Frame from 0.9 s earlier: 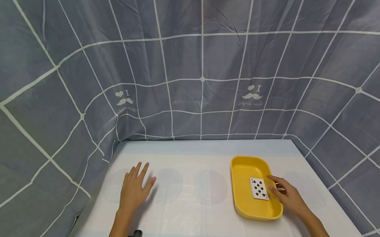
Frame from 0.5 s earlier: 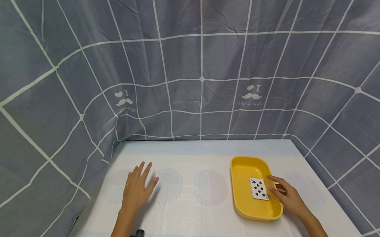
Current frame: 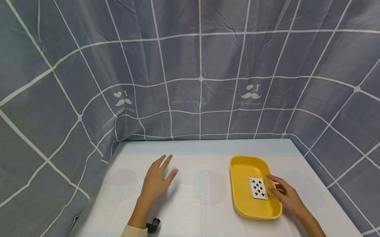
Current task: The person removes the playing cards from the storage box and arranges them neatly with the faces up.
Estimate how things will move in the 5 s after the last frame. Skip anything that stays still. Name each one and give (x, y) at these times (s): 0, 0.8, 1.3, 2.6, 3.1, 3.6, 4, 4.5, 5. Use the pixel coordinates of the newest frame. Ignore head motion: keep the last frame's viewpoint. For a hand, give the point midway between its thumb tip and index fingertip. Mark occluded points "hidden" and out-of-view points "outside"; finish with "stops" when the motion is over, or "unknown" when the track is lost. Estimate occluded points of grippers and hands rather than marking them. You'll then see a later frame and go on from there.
eight of spades card: (258, 188) (258, 188) (261, 189) (243, 172) (210, 172) (219, 183) (219, 183) (217, 180) (216, 178)
left hand: (172, 164) (252, 180) (262, 191) (244, 172) (211, 173) (220, 184) (219, 184) (218, 181) (222, 177)

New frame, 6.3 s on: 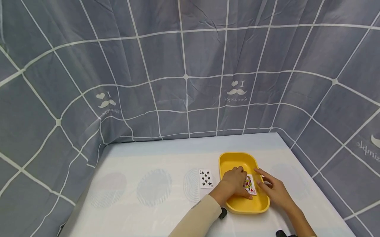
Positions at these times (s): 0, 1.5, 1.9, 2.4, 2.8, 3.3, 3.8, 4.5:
queen of diamonds card: (249, 185) (193, 164) (186, 172) (190, 177) (191, 179) stops
left hand: (247, 188) (192, 166) (186, 174) (189, 179) (190, 180) (190, 179) (193, 175) (228, 164)

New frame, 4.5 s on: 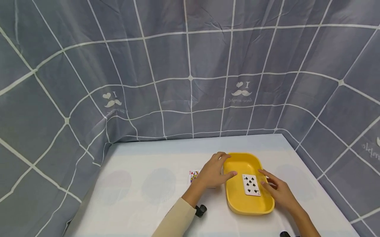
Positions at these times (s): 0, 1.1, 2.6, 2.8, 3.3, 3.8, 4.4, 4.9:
seven of spades card: (251, 185) (253, 186) (182, 172) (181, 178) (182, 181) stops
left hand: (232, 165) (253, 189) (183, 173) (181, 178) (183, 182) (183, 182) (183, 182) (194, 173)

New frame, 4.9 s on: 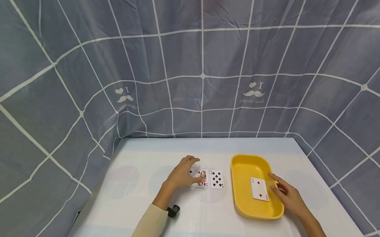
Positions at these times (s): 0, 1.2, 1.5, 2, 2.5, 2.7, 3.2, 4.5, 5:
two of diamonds card: (259, 189) (259, 189) (260, 190) (261, 189) (256, 180) (250, 175) (220, 168) (172, 175) (172, 175)
left hand: (200, 170) (257, 181) (259, 188) (259, 191) (255, 180) (249, 176) (219, 168) (170, 176) (171, 177)

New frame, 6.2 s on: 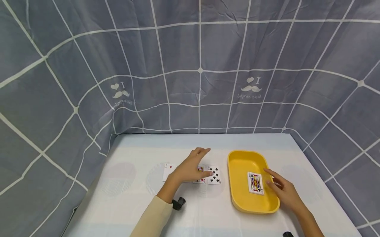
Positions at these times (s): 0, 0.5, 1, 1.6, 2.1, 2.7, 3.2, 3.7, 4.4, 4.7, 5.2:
black-suit king card: (256, 183) (256, 183) (256, 184) (257, 186) (252, 183) (239, 172) (201, 157) (177, 156) (156, 169) (155, 171) (155, 172)
left hand: (209, 161) (247, 172) (256, 182) (257, 188) (253, 185) (238, 172) (199, 157) (173, 156) (153, 169) (152, 171) (153, 173)

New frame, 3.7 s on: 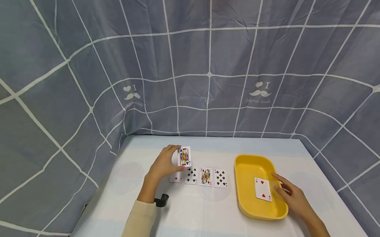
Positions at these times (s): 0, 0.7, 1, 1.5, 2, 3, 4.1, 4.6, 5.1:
black-suit king card: (185, 157) (164, 169) (163, 171) stops
two of hearts card: (263, 189) (263, 189) (263, 189) (263, 189) (263, 189) (263, 189) (263, 190) (264, 190) (254, 180)
left hand: (180, 157) (161, 170) (160, 171) (160, 173) (168, 166) (245, 170) (260, 192) (262, 192) (252, 181)

